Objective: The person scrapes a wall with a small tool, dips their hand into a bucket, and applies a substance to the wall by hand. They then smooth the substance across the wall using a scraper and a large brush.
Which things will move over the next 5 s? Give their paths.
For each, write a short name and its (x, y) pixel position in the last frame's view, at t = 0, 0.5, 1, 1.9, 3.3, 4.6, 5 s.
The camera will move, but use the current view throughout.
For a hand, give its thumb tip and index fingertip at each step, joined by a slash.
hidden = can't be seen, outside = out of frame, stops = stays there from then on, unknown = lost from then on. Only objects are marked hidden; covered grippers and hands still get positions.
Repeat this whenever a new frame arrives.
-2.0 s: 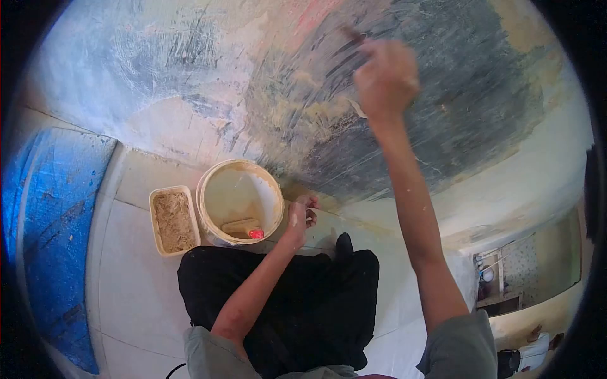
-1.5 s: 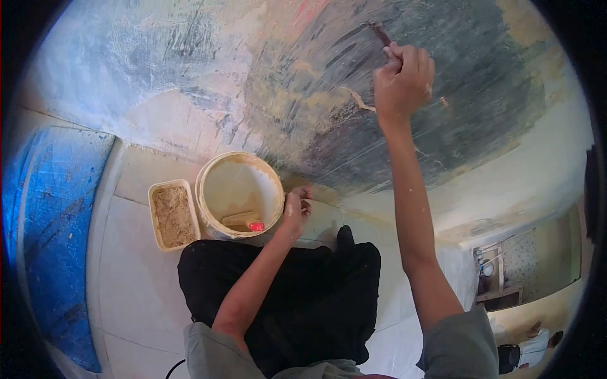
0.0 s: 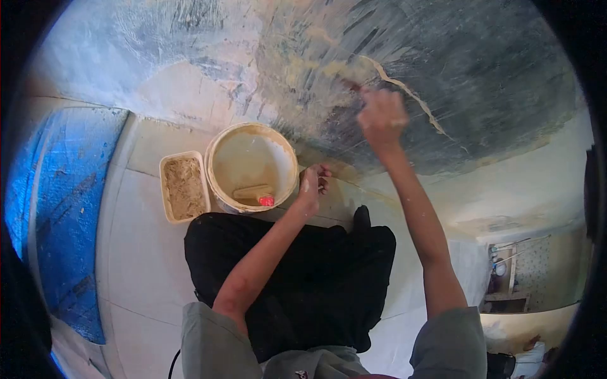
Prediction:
small reddish-brown scraper: (355, 86) (342, 105) (364, 78) (353, 99) (380, 55) (334, 106) (336, 102)
right hand: (367, 106)/(366, 97) (367, 113)/(359, 104) (381, 97)/(376, 88) (355, 107)/(356, 114) (379, 67)/(379, 77) (339, 111)/(340, 117) (340, 111)/(340, 118)

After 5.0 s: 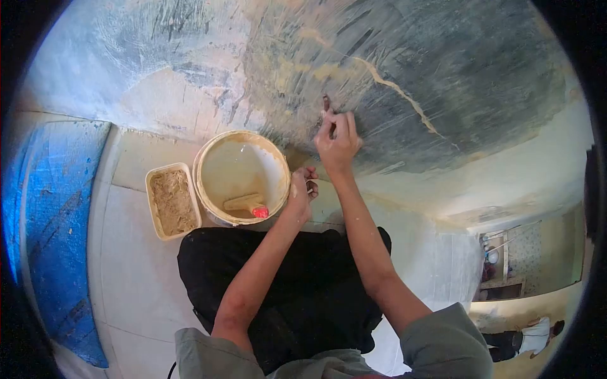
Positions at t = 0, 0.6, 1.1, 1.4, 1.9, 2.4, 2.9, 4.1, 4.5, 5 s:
small reddish-brown scraper: (327, 105) (365, 52) (334, 85) (376, 73) (376, 83) (363, 62) (373, 86) (362, 61) (358, 59) (365, 70)
left hand: (304, 169)/(313, 170) (306, 170)/(312, 169) (306, 169)/(313, 169) (305, 169)/(312, 169) (304, 168)/(311, 169) (311, 174)/(317, 173) (308, 171)/(315, 171) (321, 175)/(328, 176) (318, 175)/(325, 176) (309, 171)/(316, 173)
right hand: (331, 114)/(332, 122) (371, 66)/(372, 73) (351, 95)/(350, 97) (382, 85)/(389, 83) (382, 94)/(387, 87) (372, 75)/(378, 67) (380, 94)/(385, 90) (374, 76)/(377, 69) (371, 74)/(372, 65) (380, 81)/(380, 72)

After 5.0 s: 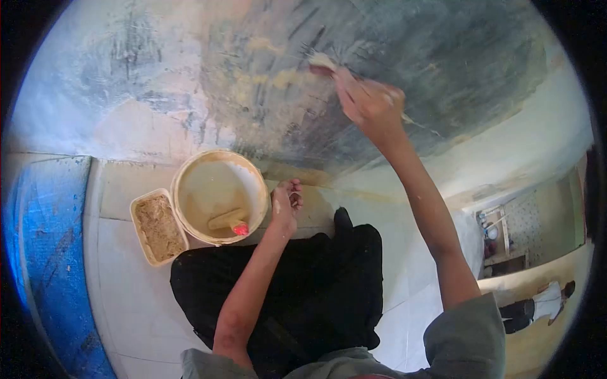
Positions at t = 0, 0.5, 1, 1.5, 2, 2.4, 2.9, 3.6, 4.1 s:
small reddish-brown scraper: (323, 71) (311, 67) (299, 61) (345, 85) (379, 94) (376, 99) (318, 63) (245, 65) outside
right hand: (341, 80)/(339, 71) (331, 84)/(325, 69) (322, 84)/(319, 63) (364, 101)/(360, 83) (388, 110)/(392, 102) (388, 114)/(392, 106) (344, 89)/(341, 74) (280, 67)/(273, 63) (372, 32)/(368, 24)

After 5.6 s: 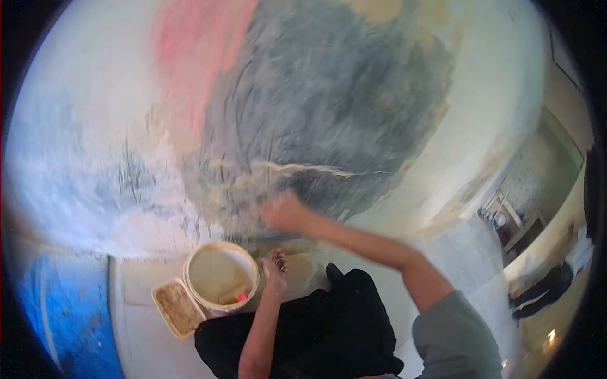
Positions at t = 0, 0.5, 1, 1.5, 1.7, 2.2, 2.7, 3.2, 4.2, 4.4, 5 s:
small reddish-brown scraper: (252, 206) (303, 257) (297, 258) (293, 263) (293, 260) (298, 262) (289, 261) (211, 102) (239, 93) (196, 52) (175, 127)
left hand: (272, 250)/(279, 250) (306, 264)/(300, 259) (297, 265)/(290, 260) (296, 274)/(293, 269) (295, 273)/(292, 266) (302, 276)/(298, 263) (290, 263)/(287, 260) (222, 141)/(211, 106) (231, 145)/(243, 99) (213, 105)/(204, 61) (221, 164)/(192, 129)
right hand: (266, 210)/(251, 201) (307, 253)/(302, 256) (295, 260)/(296, 259) (293, 267)/(293, 267) (295, 267)/(291, 266) (299, 266)/(294, 263) (301, 262)/(293, 262) (300, 247)/(298, 252) (291, 255)/(291, 254) stops

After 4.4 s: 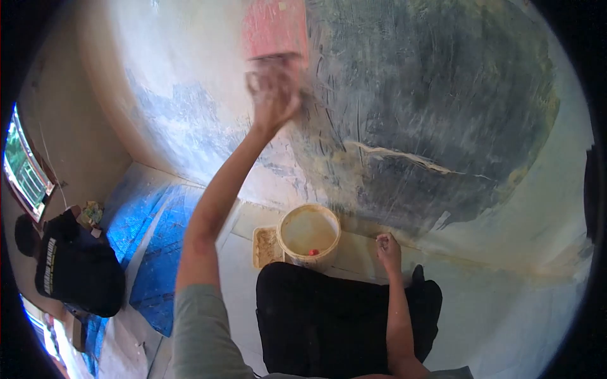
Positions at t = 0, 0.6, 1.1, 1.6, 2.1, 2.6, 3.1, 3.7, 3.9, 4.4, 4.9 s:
small reddish-brown scraper: (275, 59) (275, 109) (272, 117) (294, 121) (321, 146) (327, 161) (340, 167) (304, 149) (346, 161) hidden hidden
left hand: (298, 94)/(283, 64) (313, 139)/(289, 111) (305, 137)/(275, 121) (324, 152)/(304, 127) (329, 185)/(323, 152) (333, 194)/(328, 164) (343, 200)/(339, 170) (341, 172)/(317, 150) (348, 189)/(342, 161) (348, 174)/(336, 148) (357, 185)/(346, 158)
right hand: (378, 240)/(379, 240) (379, 242)/(380, 240) (378, 243)/(380, 240) (377, 247)/(378, 243) (378, 244)/(379, 241) (374, 246)/(376, 243) (375, 246)/(376, 244) (375, 248)/(377, 245) (374, 250)/(375, 247) stops

